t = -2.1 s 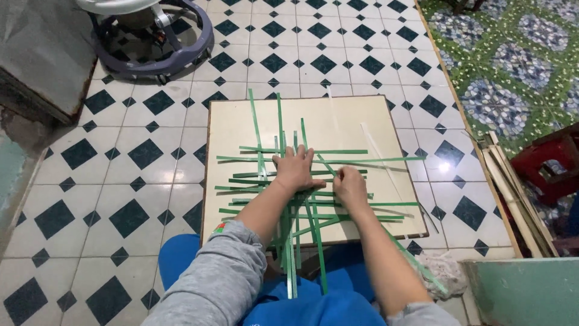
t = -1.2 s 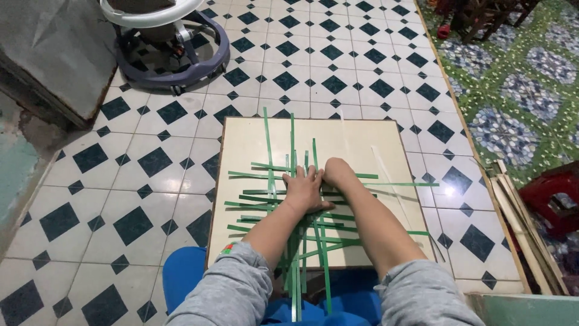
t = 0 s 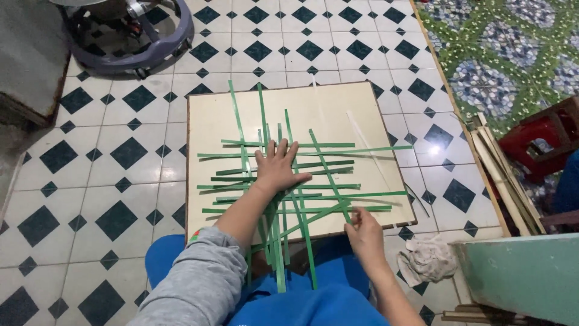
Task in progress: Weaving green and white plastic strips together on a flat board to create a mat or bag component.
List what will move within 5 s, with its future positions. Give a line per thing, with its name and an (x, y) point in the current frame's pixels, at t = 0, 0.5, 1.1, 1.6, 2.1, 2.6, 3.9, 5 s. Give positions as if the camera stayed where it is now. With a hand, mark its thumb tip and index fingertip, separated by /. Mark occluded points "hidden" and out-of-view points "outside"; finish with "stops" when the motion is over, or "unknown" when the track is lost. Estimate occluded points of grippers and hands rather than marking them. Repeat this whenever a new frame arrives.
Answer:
long green plastic strip: (346, 213) (320, 210) (314, 206) (314, 204) (317, 204) (318, 190) stops
left hand: (314, 176)/(295, 145) (314, 176)/(296, 146) (313, 173)/(296, 147) (306, 174)/(293, 150) (305, 175)/(291, 150) (296, 163)/(287, 144) (301, 157)/(280, 133) (292, 162)/(284, 149)
right hand: (347, 227)/(354, 211) (324, 227)/(324, 217) (320, 230)/(323, 218) (321, 217)/(325, 216) (326, 215)/(332, 219) (291, 230)/(291, 227) (292, 202)/(288, 188) (292, 201)/(288, 189)

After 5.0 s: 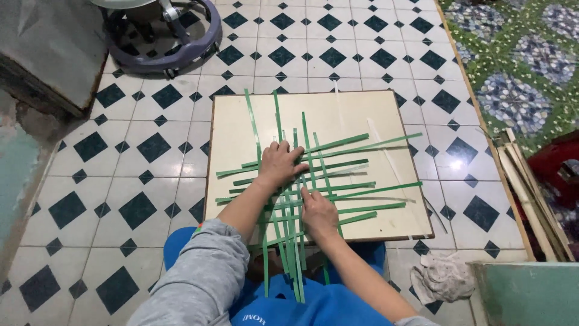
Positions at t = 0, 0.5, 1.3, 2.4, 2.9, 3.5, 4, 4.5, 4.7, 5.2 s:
left hand: (308, 164)/(301, 151) (309, 164)/(302, 151) (311, 157)/(305, 147) (315, 155)/(310, 148) (314, 154)/(310, 140) (313, 149)/(301, 146) (305, 148)/(301, 139) (303, 202)/(298, 184) (315, 220)/(302, 188) (312, 208)/(299, 187)
right hand: (305, 202)/(302, 191) (297, 221)/(295, 209) (294, 217)/(286, 211) (293, 209)/(287, 204) (292, 209)/(288, 204) (291, 209)/(289, 206) (290, 210)/(287, 205) (301, 164)/(305, 151) (309, 167)/(311, 151) (315, 170)/(315, 156)

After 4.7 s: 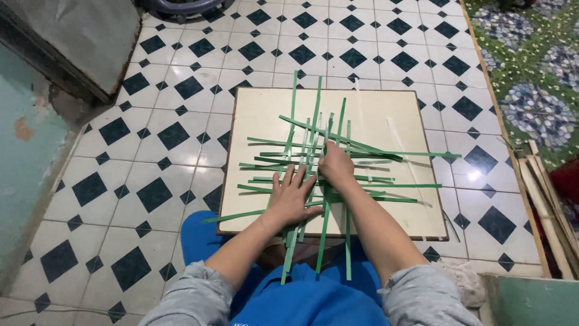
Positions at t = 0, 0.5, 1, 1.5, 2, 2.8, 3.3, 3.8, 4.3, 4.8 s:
left hand: (327, 209)/(315, 178) (324, 198)/(312, 178) (248, 233)/(253, 210) (264, 207)/(255, 197) (331, 227)/(322, 192) (328, 224)/(321, 196) (329, 224)/(324, 192) stops
right hand: (324, 159)/(326, 144) (329, 162)/(330, 149) (305, 198)/(312, 172) (308, 198)/(313, 172) (325, 166)/(320, 154) (301, 121)/(298, 115) (306, 120)/(299, 123) (296, 133)/(292, 127) (332, 134)/(322, 131) (330, 138)/(323, 128)

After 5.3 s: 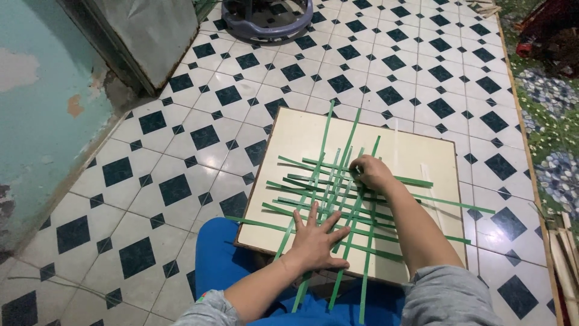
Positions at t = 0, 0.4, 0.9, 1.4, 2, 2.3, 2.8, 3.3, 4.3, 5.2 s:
left hand: (350, 268)/(351, 227) (351, 267)/(350, 231) (351, 268)/(349, 231) (350, 266)/(343, 228) (350, 264)/(339, 232) (350, 263)/(338, 231) (347, 258)/(334, 229) (346, 256)/(340, 225) stops
right hand: (356, 178)/(350, 170) (341, 163)/(336, 158) (375, 169)/(371, 165) (358, 177)/(357, 172) (360, 181)/(357, 178) (351, 169)/(351, 171) (329, 164)/(327, 163) (327, 160)/(324, 145) (364, 170)/(361, 170) (365, 173)/(355, 168)

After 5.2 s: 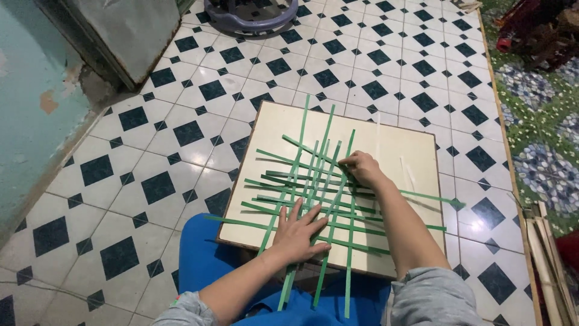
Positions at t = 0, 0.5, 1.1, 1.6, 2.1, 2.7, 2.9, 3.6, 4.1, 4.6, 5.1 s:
short green plastic strip: hidden (347, 179) (377, 235) (410, 223) (385, 218) (368, 218) (350, 218) stops
white plastic strip: (415, 201) (415, 201) (415, 201) (415, 201) (415, 201) (415, 201) (415, 201) (436, 240) (448, 260) (426, 253) (454, 283)
right hand: (348, 167)/(339, 162) (334, 192)/(345, 182) (373, 222)/(374, 215) (415, 203)/(419, 198) (392, 203)/(394, 198) (368, 226)/(370, 218) (353, 221)/(354, 214) (435, 230)/(437, 226) (451, 255)/(449, 253) (427, 240)/(428, 226) (439, 273)/(443, 268)

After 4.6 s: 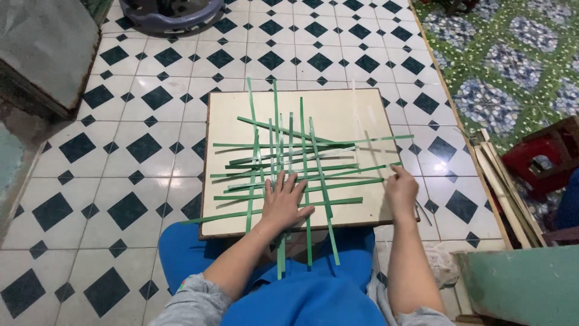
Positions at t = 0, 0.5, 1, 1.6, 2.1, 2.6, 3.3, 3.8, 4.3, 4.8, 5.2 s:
white plastic strip: (386, 179) (417, 197) (402, 202) (406, 249) (395, 222) (374, 189) (366, 193) (365, 191) (357, 180) (375, 194) (380, 205)
right hand: (393, 179)/(391, 167) (409, 204)/(412, 199) (394, 220)/(397, 211) (407, 271)/(402, 262) (394, 227)/(398, 221) (366, 176)/(378, 180) (367, 178)/(370, 188) (366, 181)/(366, 188) (356, 176)/(359, 178) (374, 154)/(376, 149) (382, 208)/(385, 201)

